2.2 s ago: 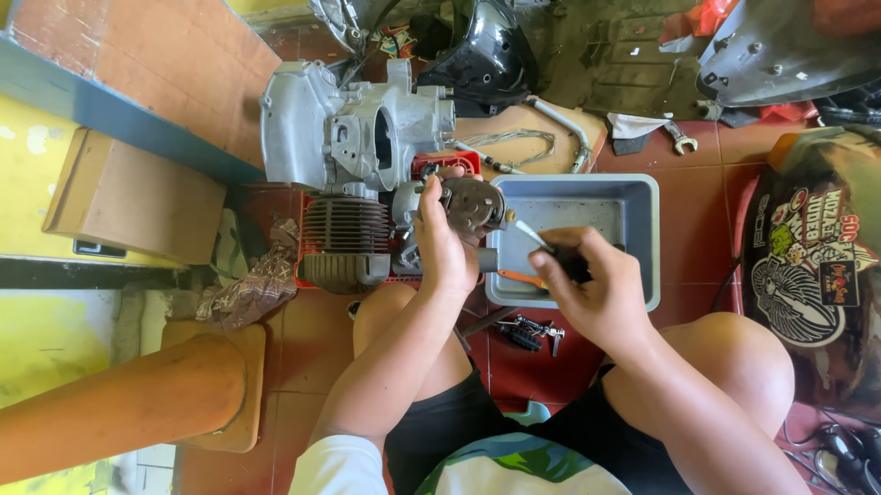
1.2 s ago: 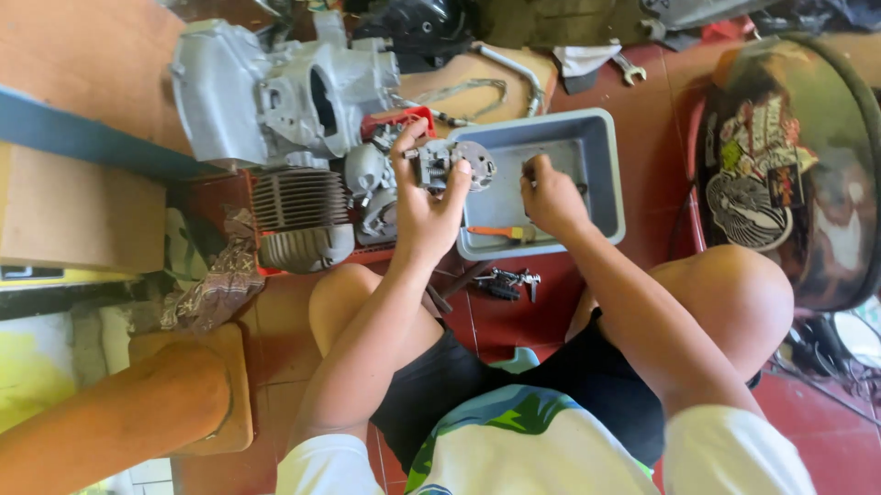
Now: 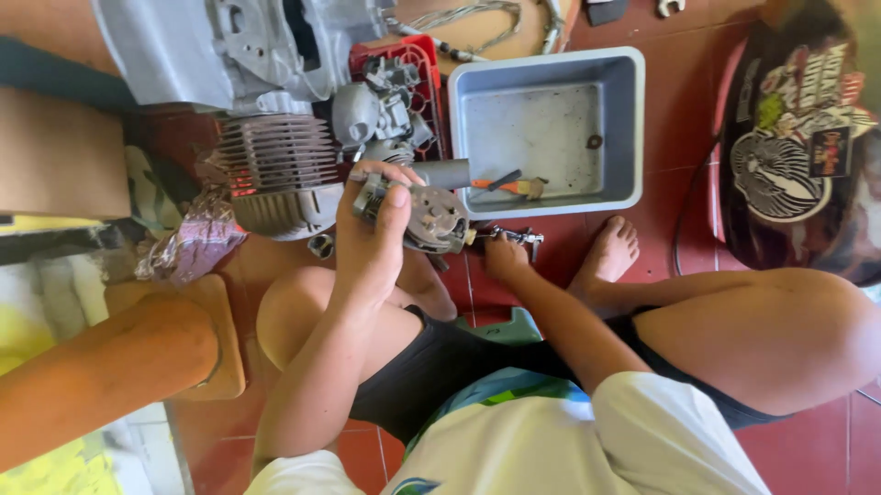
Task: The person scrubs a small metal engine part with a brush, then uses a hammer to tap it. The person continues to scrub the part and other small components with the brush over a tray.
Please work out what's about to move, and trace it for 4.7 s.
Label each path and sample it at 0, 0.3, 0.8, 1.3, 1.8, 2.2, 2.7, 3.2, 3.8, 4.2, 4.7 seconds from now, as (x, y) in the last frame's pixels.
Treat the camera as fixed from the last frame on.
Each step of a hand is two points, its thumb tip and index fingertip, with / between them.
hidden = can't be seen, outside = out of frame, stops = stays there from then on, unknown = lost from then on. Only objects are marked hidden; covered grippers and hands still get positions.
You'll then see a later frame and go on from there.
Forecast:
small metal engine part with round plate: (428, 216) (423, 235) (425, 192) (426, 138) (424, 92) (437, 102) (431, 110) (435, 112) (433, 111) (438, 116) (440, 107)
hammer: (455, 253) (451, 255) (447, 258) (523, 269) (589, 214) (520, 192) (492, 223) (502, 243) (476, 239) (595, 238) (536, 235)
left hand: (400, 189)/(402, 183) (412, 208)/(404, 210) (410, 166)/(403, 173) (381, 91)/(388, 122) (400, 16)/(420, 63) (406, 25)/(425, 65) (402, 37)/(425, 71) (402, 41)/(422, 72) (398, 43)/(424, 73) (402, 47)/(428, 91) (402, 38)/(432, 86)
right hand: (487, 259)/(489, 244) (474, 247)/(466, 228) (476, 247)/(471, 239) (552, 226)/(556, 223) (593, 186)/(588, 164) (587, 193)/(579, 177) (586, 193)/(571, 180) (593, 209)/(583, 200) (590, 203)/(572, 194) (660, 189)/(638, 179) (627, 203)/(612, 193)

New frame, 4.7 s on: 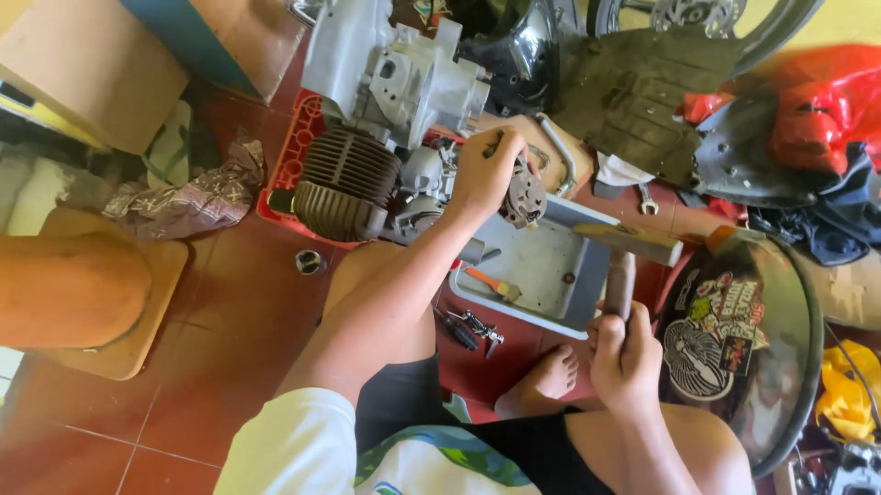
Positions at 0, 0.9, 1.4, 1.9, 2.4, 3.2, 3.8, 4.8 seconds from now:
small metal engine part with round plate: (522, 193) (531, 205) (538, 200) (533, 196) (527, 202) (521, 206) (524, 210) (511, 188)
hammer: (621, 279) (583, 278) (553, 284) (606, 294) (658, 309) (624, 296) (679, 336) (527, 297)
left hand: (521, 140)/(523, 177) (534, 158)/(545, 183) (539, 149)/(544, 179) (529, 142)/(538, 178) (526, 145)/(532, 175) (511, 146)/(524, 173) (516, 154)/(517, 183) (488, 141)/(500, 165)
right hand: (615, 320)/(602, 311) (584, 318)/(578, 305) (563, 326)/(569, 315) (599, 331)/(595, 317) (614, 336)/(609, 320) (608, 331)/(600, 322) (611, 344)/(612, 334) (544, 339)/(559, 335)

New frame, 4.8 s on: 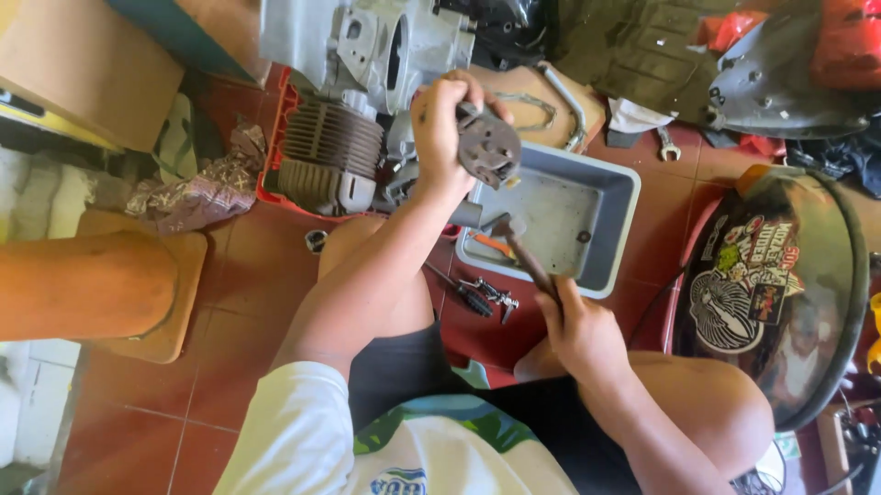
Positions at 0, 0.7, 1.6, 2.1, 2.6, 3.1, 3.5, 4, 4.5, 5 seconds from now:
small metal engine part with round plate: (487, 144) (489, 167) (464, 158) (471, 151) (468, 157) (470, 168) (471, 169) (478, 182) (482, 172) (477, 137)
hammer: (529, 260) (695, 287) (688, 284) (671, 280) (654, 263) (561, 248) (564, 244) (648, 258) (565, 242) (582, 237)
left hand: (456, 96)/(472, 121) (466, 104)/(472, 127) (433, 83)/(442, 114) (444, 96)/(452, 119) (442, 100)/(451, 128) (443, 109)/(451, 136) (445, 111)/(452, 135) (460, 119)/(465, 154) (455, 104)/(479, 137) (449, 71)/(465, 95)
right hand: (548, 301)/(564, 296) (620, 300)/(621, 287) (590, 294)/(604, 298) (597, 298)/(599, 288) (617, 296)/(627, 277) (559, 293)/(578, 270) (566, 292)/(581, 269) (609, 296)/(613, 284) (580, 293)/(585, 273) (585, 280)/(585, 276)

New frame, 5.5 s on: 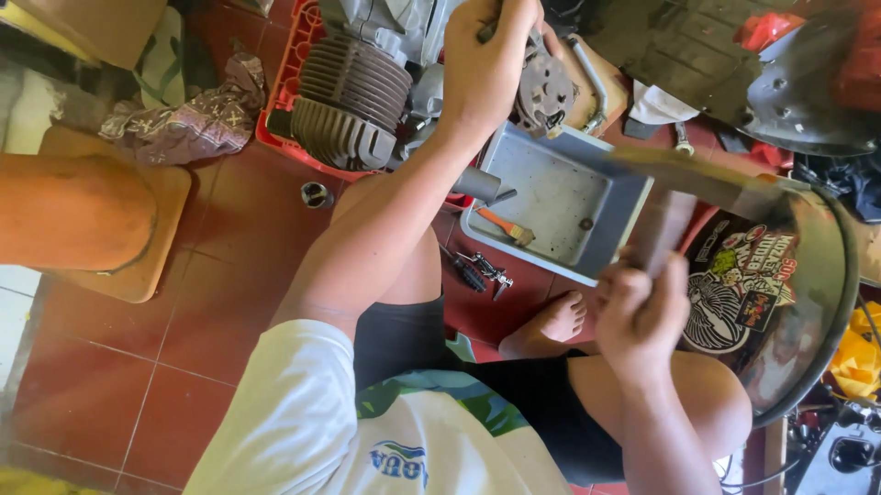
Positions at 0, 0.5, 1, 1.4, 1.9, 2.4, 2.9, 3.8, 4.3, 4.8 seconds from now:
small metal engine part with round plate: (542, 91) (518, 95) (503, 82) (524, 95) (526, 118) (505, 93) (500, 193) (476, 135) (423, 105) (406, 92)
hammer: (666, 224) (577, 217) (526, 242) (512, 230) (605, 221) (584, 216) (517, 311) (525, 264) (514, 267) (514, 267)
left hand: outside/(521, 53) outside/(516, 37) outside/(502, 32) (517, 12)/(526, 56) (522, 40)/(516, 91) (481, 20)/(495, 51) (511, 128)/(515, 162) (462, 57)/(466, 98) (378, 20)/(423, 66) (354, 17)/(402, 54)
right hand: (637, 271)/(627, 259) (577, 266)/(580, 257) (544, 291)/(554, 282) (535, 271)/(550, 270) (596, 269)/(603, 254) (579, 260)/(591, 266) (531, 321)/(538, 325) (519, 284)/(519, 278) (475, 279)/(474, 266) (477, 282)/(475, 272)

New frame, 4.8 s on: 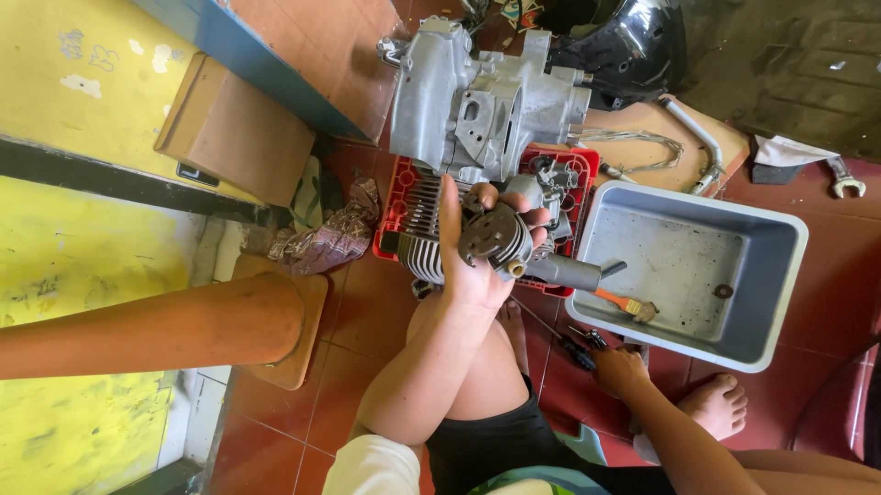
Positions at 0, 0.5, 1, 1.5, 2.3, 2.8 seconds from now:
small metal engine part with round plate: (494, 237) (503, 223) (500, 216) (526, 198) (574, 218) (567, 209)
long black-handled screwdriver: (577, 353) (577, 353) (577, 353) (577, 353) (569, 351) (622, 349)
left hand: (445, 187)/(487, 207) (433, 183)/(495, 198) (429, 178)/(487, 194) (470, 178)/(489, 182) (542, 204)/(537, 197) (542, 196)/(534, 187)
right hand: (597, 371)/(594, 359) (596, 370)/(594, 357) (596, 369)/(593, 354) (597, 369)/(598, 356) (569, 355)/(575, 342) (611, 361)/(629, 352)

